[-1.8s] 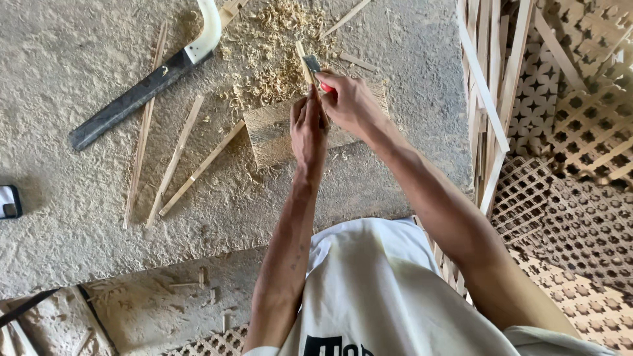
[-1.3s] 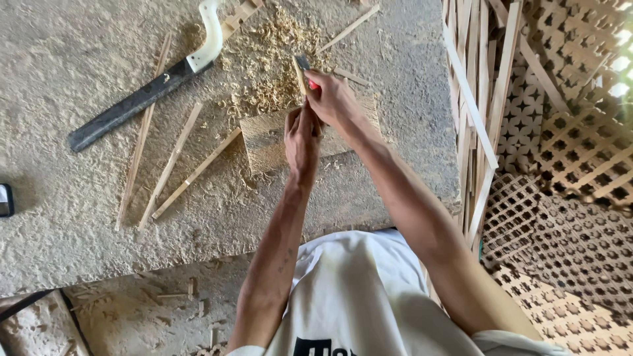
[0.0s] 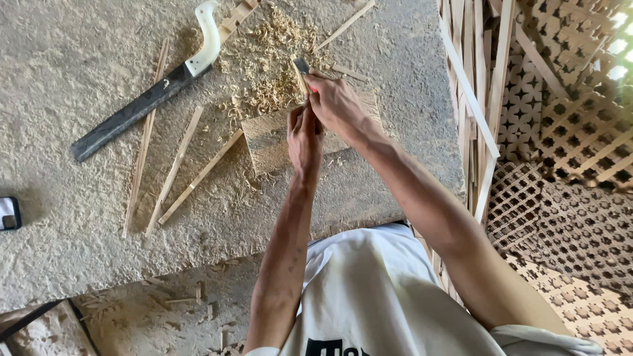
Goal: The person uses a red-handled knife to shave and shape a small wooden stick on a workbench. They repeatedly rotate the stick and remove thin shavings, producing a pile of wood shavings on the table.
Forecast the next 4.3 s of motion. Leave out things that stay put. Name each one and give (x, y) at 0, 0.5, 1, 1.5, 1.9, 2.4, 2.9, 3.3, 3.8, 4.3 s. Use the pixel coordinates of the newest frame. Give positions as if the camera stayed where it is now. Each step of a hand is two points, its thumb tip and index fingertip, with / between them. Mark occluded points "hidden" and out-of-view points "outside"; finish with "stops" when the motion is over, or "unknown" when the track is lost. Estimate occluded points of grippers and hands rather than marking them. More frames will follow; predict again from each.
red-handled carving knife: (313, 88) (317, 97) (315, 92) (305, 75) (362, 107) (374, 120) (362, 128) (367, 132) (369, 126) (361, 129)
small whittled wooden stick: (305, 93) (305, 91) (303, 87) (306, 94) (304, 94) (337, 104) (351, 137) (360, 144) (352, 130) (346, 128)
left hand: (313, 117)/(314, 106) (315, 112)/(319, 112) (315, 113)/(319, 112) (321, 120)/(314, 104) (314, 113)/(307, 99) (338, 138)/(338, 131) (329, 146)/(329, 136) (316, 106)/(318, 102) (345, 143)/(316, 121) (368, 177)/(349, 143)
right hand: (318, 96)/(308, 81) (320, 105)/(305, 88) (321, 101)/(308, 86) (304, 80)/(298, 72) (353, 122)/(367, 88) (360, 131)/(355, 117) (359, 143)/(347, 135) (366, 142)/(363, 149) (357, 135)/(344, 130) (344, 129)/(334, 127)

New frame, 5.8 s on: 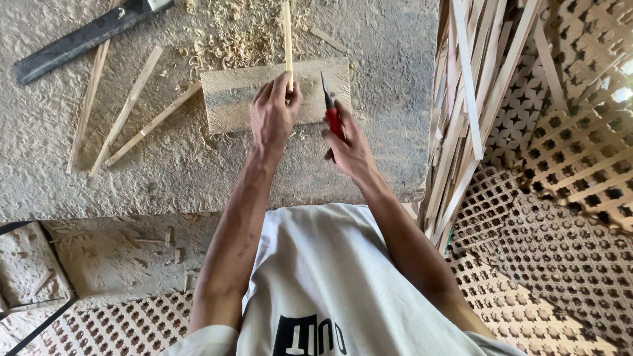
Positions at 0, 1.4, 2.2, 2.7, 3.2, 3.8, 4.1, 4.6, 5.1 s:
red-handled carving knife: (332, 114) (304, 69) (295, 52) (304, 78) (302, 75) (297, 64) (298, 58) (298, 69) (297, 47)
right hand: (326, 131)/(337, 105) (309, 83)/(300, 60) (301, 60)/(292, 42) (307, 93)/(297, 74) (305, 89)/(296, 69) (291, 78)/(292, 59) (300, 72)/(293, 49) (304, 87)/(293, 66) (302, 59)/(290, 41)

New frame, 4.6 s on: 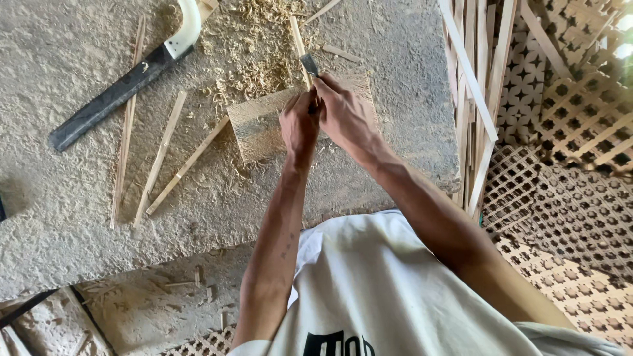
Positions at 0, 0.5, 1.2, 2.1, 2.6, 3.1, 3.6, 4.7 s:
red-handled carving knife: (318, 87) (314, 67) (315, 81) (320, 92) (317, 86) (319, 85) (316, 71) (322, 91)
right hand: (327, 103)/(313, 86) (320, 77)/(306, 63) (311, 96)/(308, 84) (327, 105)/(315, 91) (324, 106)/(311, 85) (322, 104)/(309, 84) (315, 92)/(303, 68) (327, 110)/(317, 80)

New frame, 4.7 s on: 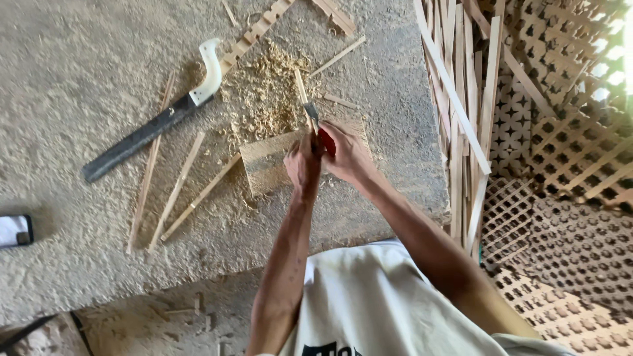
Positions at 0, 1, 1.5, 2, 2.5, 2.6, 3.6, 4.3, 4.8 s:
left hand: (323, 137)/(316, 147) (319, 137)/(316, 145) (319, 137)/(316, 142) (319, 136)/(316, 139) (320, 137)/(315, 134) (319, 137)/(316, 136) (320, 133)/(312, 142) (317, 134)/(310, 134) (318, 134)/(312, 135)

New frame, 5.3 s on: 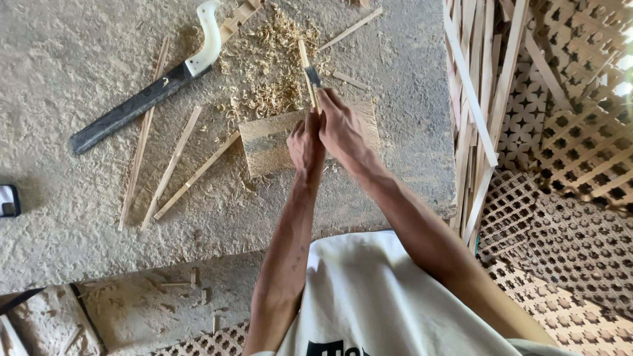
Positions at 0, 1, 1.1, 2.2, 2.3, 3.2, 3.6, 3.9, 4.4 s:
red-handled carving knife: (322, 98) (325, 109) (324, 106) (323, 96) (325, 105) (322, 83) (318, 62) (318, 90) (315, 73)
right hand: (326, 116)/(318, 94) (333, 129)/(321, 104) (332, 129)/(319, 103) (331, 113)/(316, 91) (336, 128)/(322, 100) (324, 94)/(317, 74) (322, 68)/(312, 54) (324, 106)/(310, 88) (318, 86)/(311, 64)

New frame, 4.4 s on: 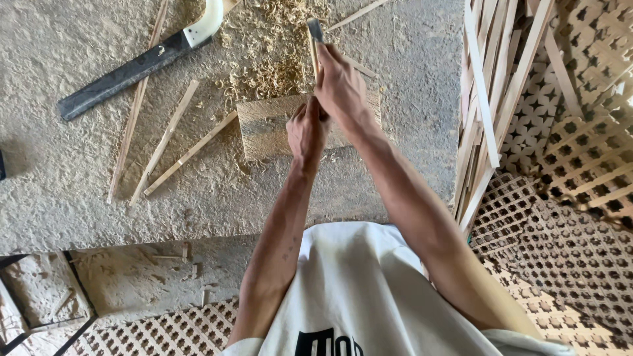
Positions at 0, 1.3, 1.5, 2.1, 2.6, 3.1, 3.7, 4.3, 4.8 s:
red-handled carving knife: (323, 53) (325, 80) (328, 88) (326, 82) (326, 79) (326, 79) (323, 68) (322, 61) (320, 56)
left hand: (327, 105)/(319, 96) (328, 102)/(320, 92) (328, 101)/(321, 91) (330, 103)/(323, 98) (329, 108)/(323, 107) (327, 109)/(322, 109) (328, 105)/(321, 111) (327, 107)/(322, 113) (327, 101)/(315, 89)
right hand: (324, 68)/(319, 43) (329, 95)/(317, 74) (334, 105)/(323, 84) (328, 96)/(317, 76) (322, 97)/(316, 71) (327, 92)/(319, 68) (327, 78)/(314, 58) (326, 74)/(316, 51) (323, 70)/(312, 48)

